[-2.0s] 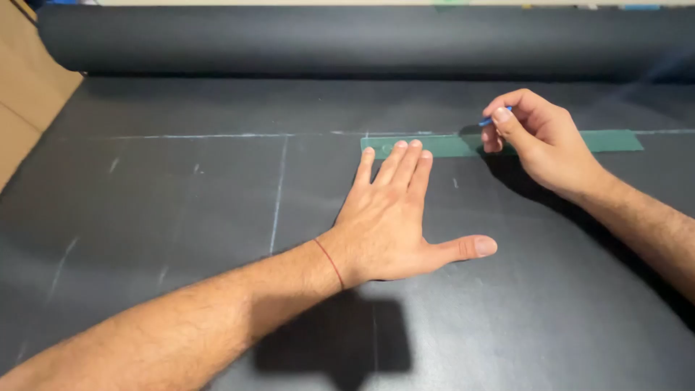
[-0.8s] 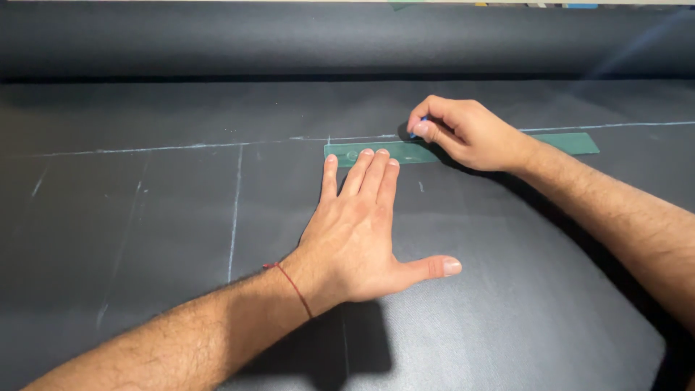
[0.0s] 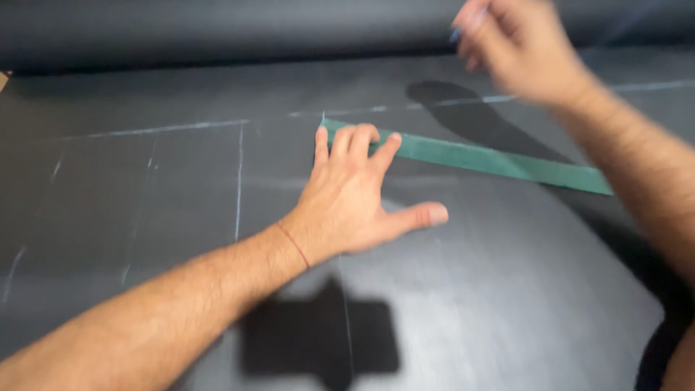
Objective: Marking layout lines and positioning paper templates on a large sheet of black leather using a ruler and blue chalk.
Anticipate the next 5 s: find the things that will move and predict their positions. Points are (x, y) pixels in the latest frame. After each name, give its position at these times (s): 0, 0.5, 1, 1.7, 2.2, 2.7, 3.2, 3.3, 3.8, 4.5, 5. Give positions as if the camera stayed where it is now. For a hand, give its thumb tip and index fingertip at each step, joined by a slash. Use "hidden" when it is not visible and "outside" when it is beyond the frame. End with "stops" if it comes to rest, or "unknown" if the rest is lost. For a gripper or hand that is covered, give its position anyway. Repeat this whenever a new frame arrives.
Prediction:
green transparent ruler: (467, 156) (422, 277) (403, 228) (410, 233) (408, 226) (405, 225) (404, 231) (404, 230) (410, 227) (404, 230) (401, 229)
blue tailor's chalk: (457, 34) (502, 70) (547, 108) (536, 117) (407, 102) (397, 109) (406, 101) (408, 99) (418, 90) (400, 94) (401, 88)
left hand: (439, 217)/(394, 134) (395, 246)/(397, 200) (406, 199)/(390, 122) (405, 207)/(390, 119) (403, 202)/(387, 115) (400, 203)/(384, 116) (399, 201)/(381, 109) (400, 202)/(381, 109) (403, 202)/(383, 111) (400, 202)/(381, 110) (397, 201)/(380, 110)

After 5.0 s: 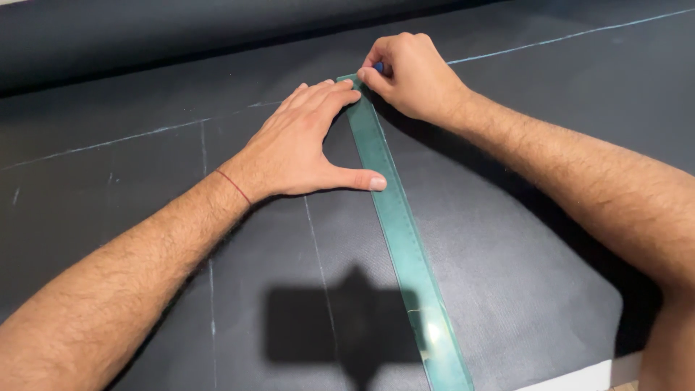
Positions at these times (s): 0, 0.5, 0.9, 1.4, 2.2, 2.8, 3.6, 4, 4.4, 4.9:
green transparent ruler: (391, 215) (392, 213) (392, 211) (394, 214) (391, 215) (395, 212) (398, 210) (406, 235) (407, 236) (409, 242)
blue tailor's chalk: (378, 68) (377, 66) (379, 64) (390, 68) (379, 69) (390, 96) (460, 255) (530, 231) (466, 248) (441, 233)
left hand: (382, 187)/(358, 93) (383, 185)/(355, 92) (383, 185)/(356, 93) (383, 185)/(357, 92) (382, 185)/(356, 93) (384, 186)/(356, 94) (388, 184)/(359, 94) (395, 210)/(364, 108) (400, 223)/(368, 113) (400, 220)/(366, 113)
right hand: (363, 71)/(368, 79) (361, 70)/(367, 78) (367, 62)/(373, 70) (379, 63)/(385, 70) (363, 74)/(370, 80) (372, 102)/(381, 107) (447, 240)/(446, 249) (528, 223)/(508, 224) (460, 243)/(459, 251) (429, 234)/(434, 236)

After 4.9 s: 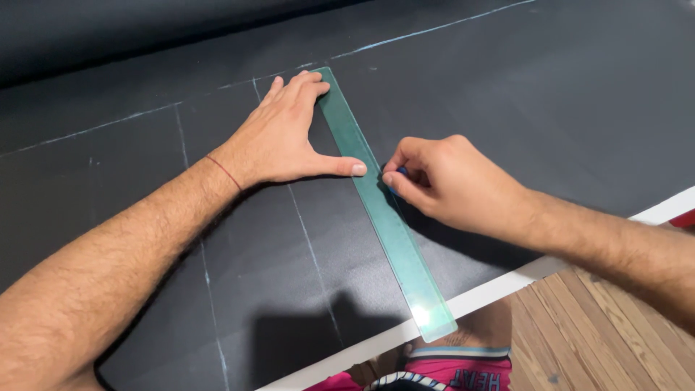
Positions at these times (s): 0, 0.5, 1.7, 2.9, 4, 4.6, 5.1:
green transparent ruler: (375, 193) (373, 194) (373, 192) (377, 186) (373, 187) (364, 179) (377, 174)
blue tailor's chalk: (399, 177) (405, 172) hidden (553, 152) (572, 133) (578, 149) (582, 150)
left hand: (363, 172)/(325, 85) (360, 173)/(323, 87) (364, 174)/(324, 86) (388, 170)/(347, 95) (386, 169)/(345, 97) (366, 139)/(322, 78) (370, 159)/(366, 108)
right hand: (388, 178)/(393, 182) (396, 166)/(401, 172) (448, 292)/(458, 311) (566, 144)/(557, 148) (573, 141)/(555, 130) (569, 151)/(565, 130) (573, 151)/(565, 135)

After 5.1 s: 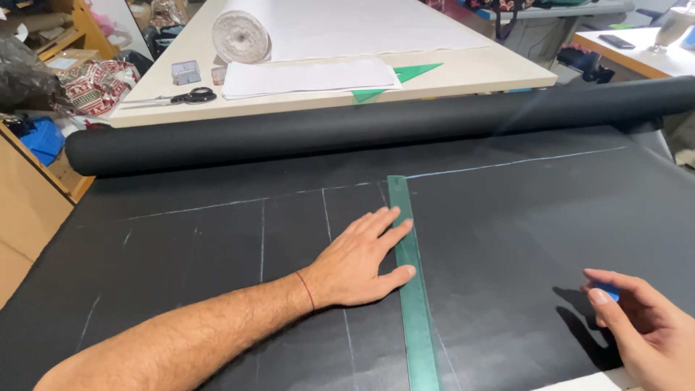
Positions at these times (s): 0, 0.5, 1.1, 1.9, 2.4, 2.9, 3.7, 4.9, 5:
green transparent ruler: (412, 282) (412, 283) (412, 284) (433, 281) (451, 279) (457, 271) (564, 324) (582, 341) (588, 340)
blue tailor's chalk: (605, 291) (605, 291) (607, 295) (592, 293) (598, 310) (588, 332) (638, 328) (686, 357) (686, 357)
left hand: (407, 268)/(408, 226) (397, 258)/(366, 271) (394, 260)/(366, 271) (436, 313)/(432, 257) (433, 297)/(442, 268) (453, 315)/(457, 265) outside outside outside
right hand: (596, 290)/(586, 275) (598, 290)/(587, 273) (597, 288)/(588, 272) (580, 298)/(572, 279) (577, 328)/(574, 301) (572, 373)/(562, 328) (629, 353)/(611, 318) (671, 369)/(661, 357) (671, 368)/(661, 361)

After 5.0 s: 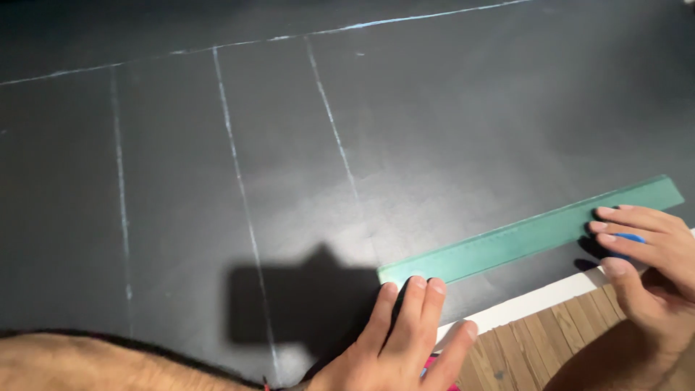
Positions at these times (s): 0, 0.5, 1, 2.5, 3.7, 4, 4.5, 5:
green transparent ruler: (538, 235) (531, 236) (538, 241) (545, 232) (504, 131) (493, 118) (491, 117) (483, 119)
blue tailor's chalk: (627, 242) (636, 237) (639, 244) (510, 221) (540, 127) (529, 125) stops
left hand: (456, 352)/(471, 322) (440, 328)/(469, 323) (479, 308)/(467, 304) (477, 279)/(464, 268) (505, 305)/(426, 164) (484, 276)/(416, 154) (435, 216)/(424, 161) (489, 267)/(417, 129)
right hand: (607, 253)/(599, 245) (637, 254)/(613, 245) (629, 250)/(618, 239) (486, 228)/(473, 225) (547, 130)/(547, 129) (536, 122)/(532, 122) (540, 119)/(535, 120) (538, 124)/(534, 123)

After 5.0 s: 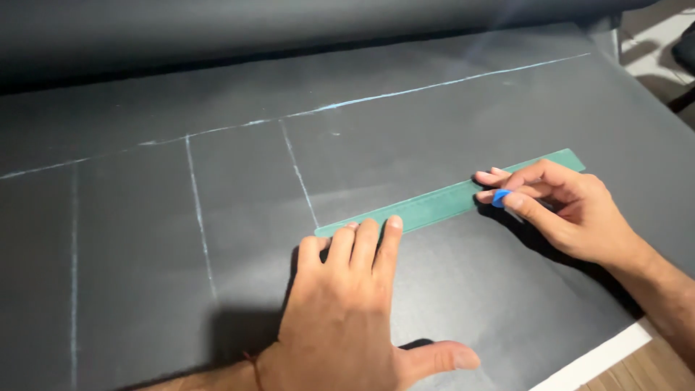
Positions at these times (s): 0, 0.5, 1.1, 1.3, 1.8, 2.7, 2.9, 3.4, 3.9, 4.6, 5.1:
green transparent ruler: (454, 199) (454, 196) (452, 193) (454, 192) (456, 193) (459, 188) (427, 133) (410, 117) (410, 119) (418, 107) (424, 85)
blue tailor's chalk: (502, 199) (429, 161) (437, 169) (430, 179) (425, 186) (445, 154) (442, 133) (443, 109) (385, 89) (382, 91) (403, 76)
left hand: (477, 367)/(387, 216) (474, 364)/(387, 216) (459, 345)/(396, 213) (443, 308)/(396, 214) (466, 347)/(400, 215) (470, 346)/(386, 214) (441, 244)/(350, 151) (430, 228)/(340, 139) (421, 224)/(342, 140) (413, 226)/(352, 139) (419, 210)/(354, 126)
right hand: (509, 199)/(504, 197) (429, 151)/(424, 159) (424, 176)/(434, 177) (420, 181)/(433, 182) (412, 190)/(427, 190) (448, 150)/(461, 151) (447, 131)/(455, 132) (447, 93)/(440, 95) (381, 90)/(372, 84) (379, 96)/(373, 87) (400, 77)/(393, 71)

